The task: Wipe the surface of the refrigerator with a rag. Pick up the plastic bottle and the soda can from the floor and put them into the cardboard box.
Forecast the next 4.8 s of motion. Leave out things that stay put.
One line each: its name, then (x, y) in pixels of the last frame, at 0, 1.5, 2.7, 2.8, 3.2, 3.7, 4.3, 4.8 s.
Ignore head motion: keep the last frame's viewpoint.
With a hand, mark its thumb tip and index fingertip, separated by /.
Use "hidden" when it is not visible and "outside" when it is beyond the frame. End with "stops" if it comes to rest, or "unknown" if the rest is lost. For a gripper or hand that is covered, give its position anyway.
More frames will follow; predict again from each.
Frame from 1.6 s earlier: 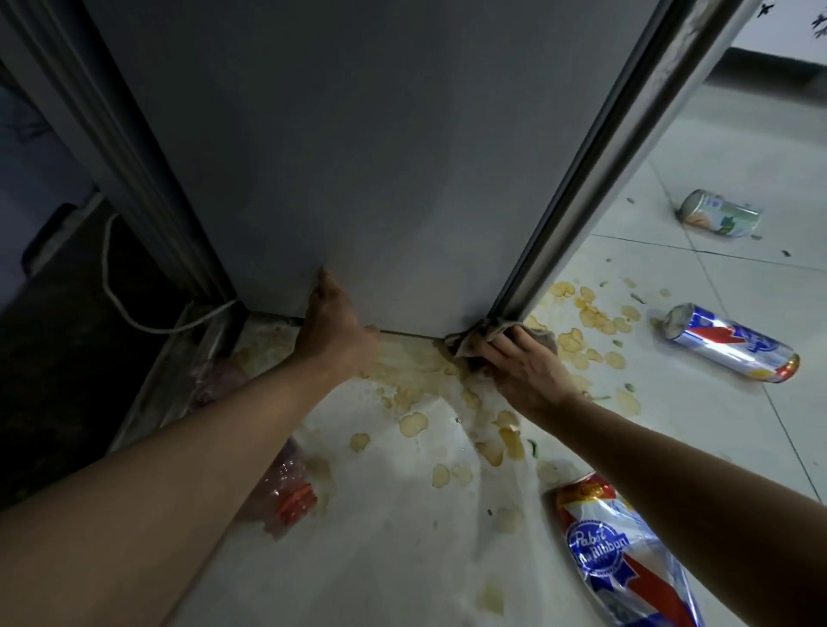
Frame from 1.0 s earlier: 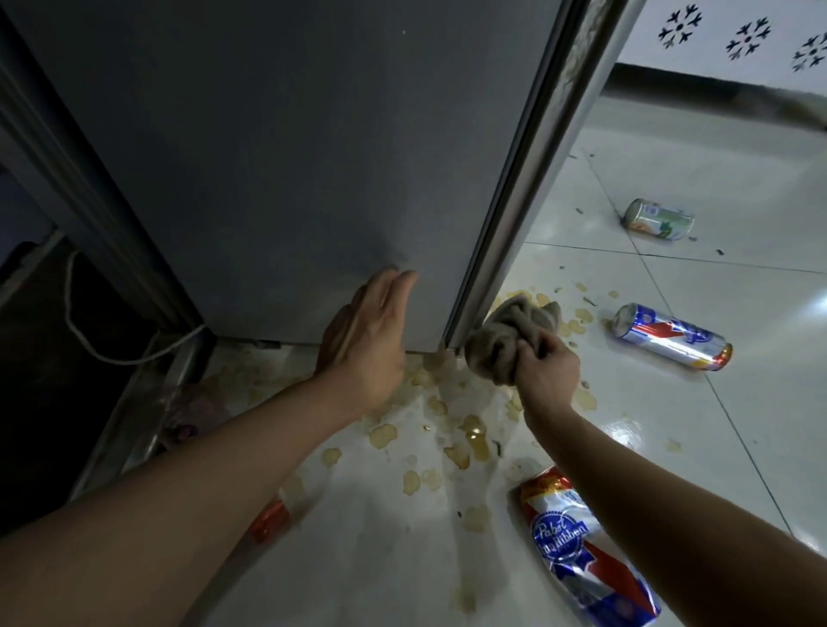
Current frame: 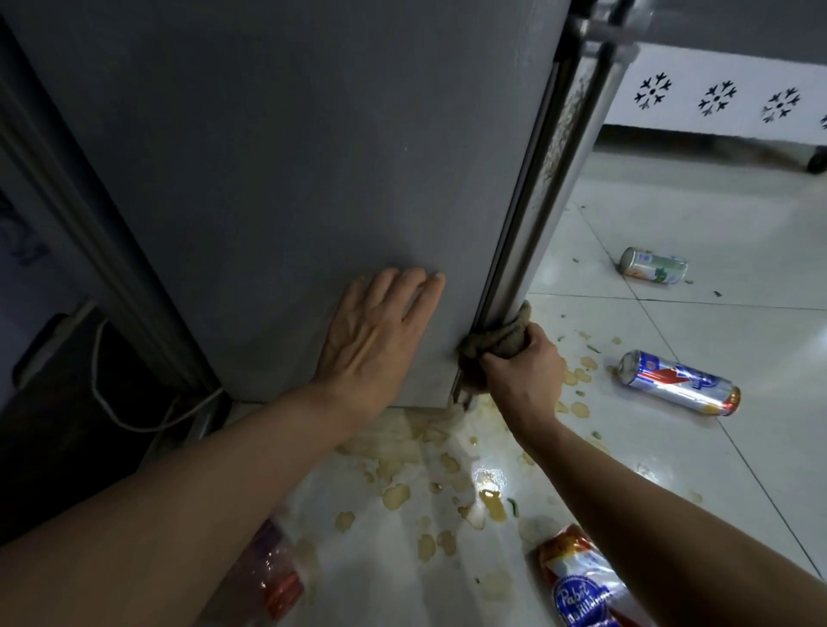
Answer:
gray-brown rag: (494, 343) outside outside outside hidden hidden hidden hidden
right hand: (485, 356)/(500, 339) outside unknown

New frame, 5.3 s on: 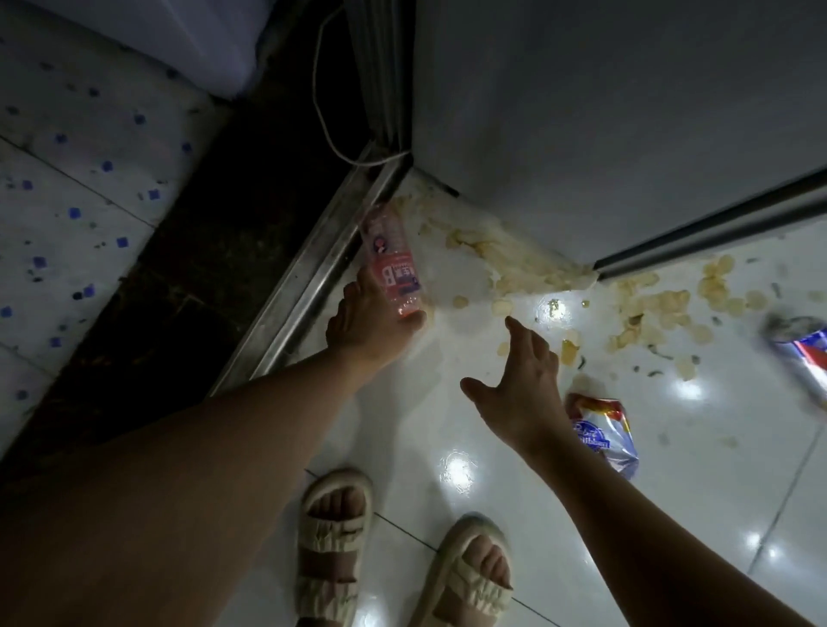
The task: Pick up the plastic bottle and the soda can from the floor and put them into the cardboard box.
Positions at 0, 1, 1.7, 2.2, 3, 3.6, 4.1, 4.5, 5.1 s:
pink-label plastic bottle: (392, 265) (470, 334) (575, 423) (647, 456) hidden hidden hidden hidden hidden
crushed Pabst Blue Ribbon can: (605, 436) (605, 436) (589, 440) (672, 489) hidden hidden hidden hidden hidden
left hand: (430, 313)/(384, 261) (472, 360)/(435, 302) (547, 449)/(535, 382) (595, 488)/(582, 403) unknown
right hand: (464, 376)/(510, 312) (530, 425)/(576, 394) (577, 474)/(624, 481) (656, 516)/(682, 542) unknown

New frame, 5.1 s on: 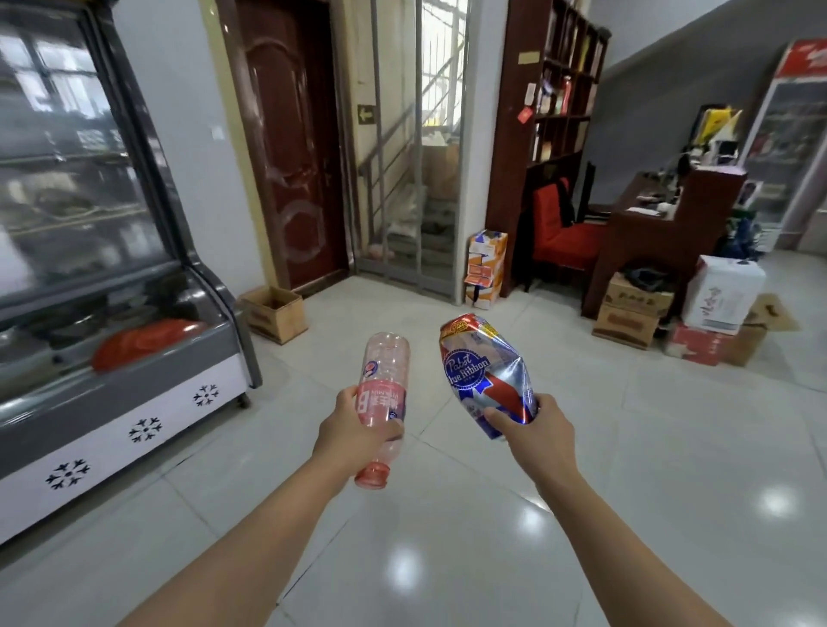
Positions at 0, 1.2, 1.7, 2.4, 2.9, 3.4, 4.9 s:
pink-label plastic bottle: (381, 403) (440, 246) (428, 223) (413, 203) (379, 200) (346, 196) (272, 235)
crushed Pabst Blue Ribbon can: (487, 375) (481, 226) (463, 208) (438, 188) (399, 184) (359, 184) (263, 230)
left hand: (404, 424)/(367, 388) (455, 243)/(433, 238) (440, 220)/(422, 216) (426, 199)/(410, 198) (391, 196)/(378, 197) (357, 191)/(345, 193) (274, 226)/(272, 234)
right hand: (484, 406)/(516, 396) (483, 232)/(494, 233) (465, 212)/(473, 213) (441, 192)/(446, 192) (403, 190)/(406, 188) (363, 187)/(365, 188) (270, 228)/(267, 231)

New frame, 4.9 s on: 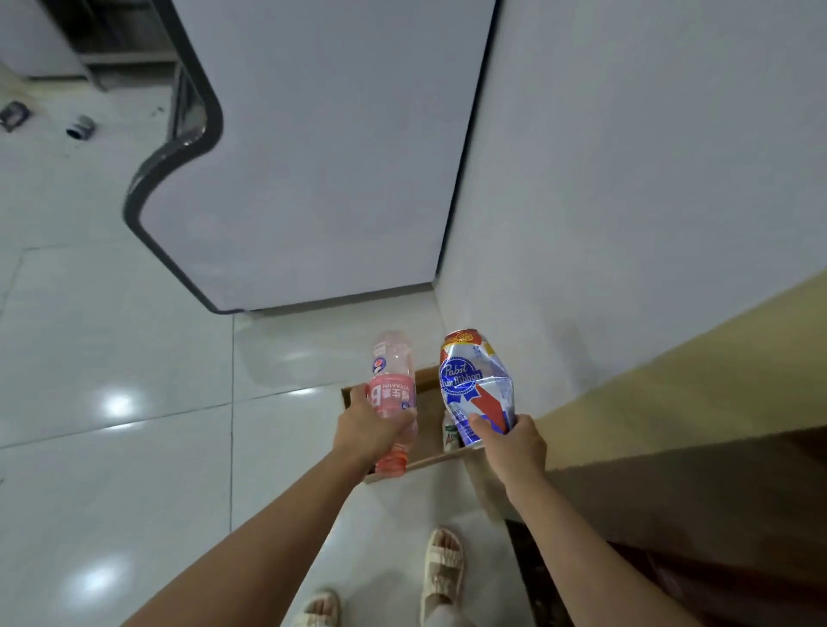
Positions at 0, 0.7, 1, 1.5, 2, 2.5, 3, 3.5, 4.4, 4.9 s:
pink-label plastic bottle: (393, 396) (402, 420) (398, 425) (406, 431) (411, 436) (411, 436) (411, 436) (411, 436) hidden hidden
crushed Pabst Blue Ribbon can: (476, 388) (443, 404) (433, 413) (430, 416) (431, 431) (431, 431) (431, 431) (431, 431) hidden hidden
left hand: (416, 414)/(375, 389) (420, 421)/(391, 417) (411, 424)/(387, 425) (415, 434)/(396, 434) (414, 432)/(396, 429) (399, 400)/(376, 394) (343, 379)/(311, 375) (62, 455)/(11, 458) outside outside
right hand: (470, 415)/(500, 417) (441, 420)/(457, 417) (428, 420)/(450, 424) (426, 424)/(442, 420) (428, 431)/(443, 424) (428, 412)/(446, 398) (410, 390)/(431, 369) (211, 399)/(256, 350) outside outside

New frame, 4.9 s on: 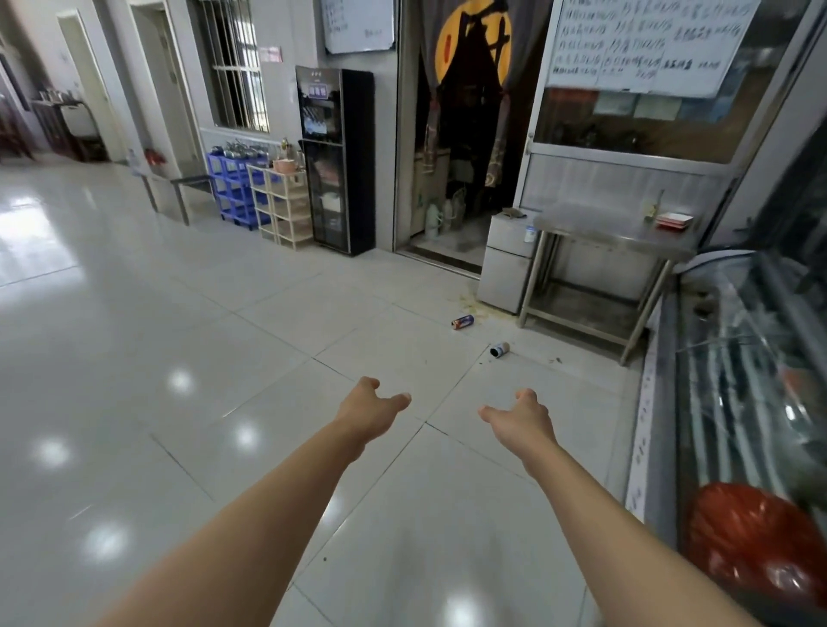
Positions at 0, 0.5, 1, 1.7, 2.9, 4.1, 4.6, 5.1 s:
small green and white can: (500, 349) (500, 349) (500, 349) (500, 349) (500, 349) (502, 353) (488, 340) (478, 331)
left hand: (409, 391)/(377, 382) (411, 265)/(396, 265) (446, 223)/(434, 225) (458, 201)/(451, 204) (503, 229)/(499, 234) (485, 328)/(483, 329) (476, 314)/(473, 315) (462, 317)/(458, 315)
right hand: (482, 405)/(516, 395) (456, 286)/(483, 288) (480, 236)/(501, 240) (482, 209)/(501, 212) (509, 238)/(522, 246) (494, 339)/(503, 347) (483, 327)/(489, 333) (473, 319)/(477, 324)

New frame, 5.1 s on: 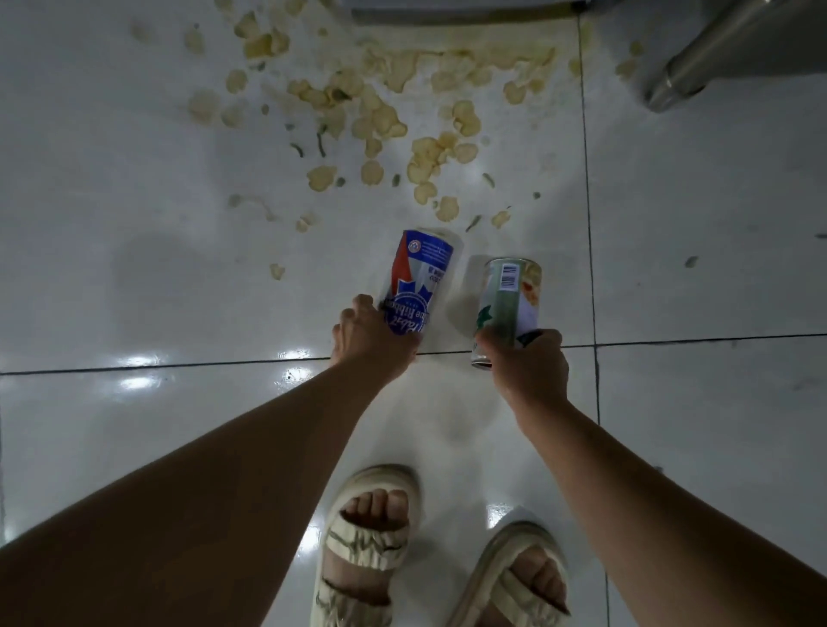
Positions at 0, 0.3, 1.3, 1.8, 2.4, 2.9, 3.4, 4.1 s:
small green and white can: (508, 308) (525, 309) hidden hidden hidden hidden hidden hidden
left hand: (418, 338)/(371, 304) (439, 333)/(394, 310) unknown
right hand: (488, 327)/(520, 336) (503, 333)/(538, 336) unknown

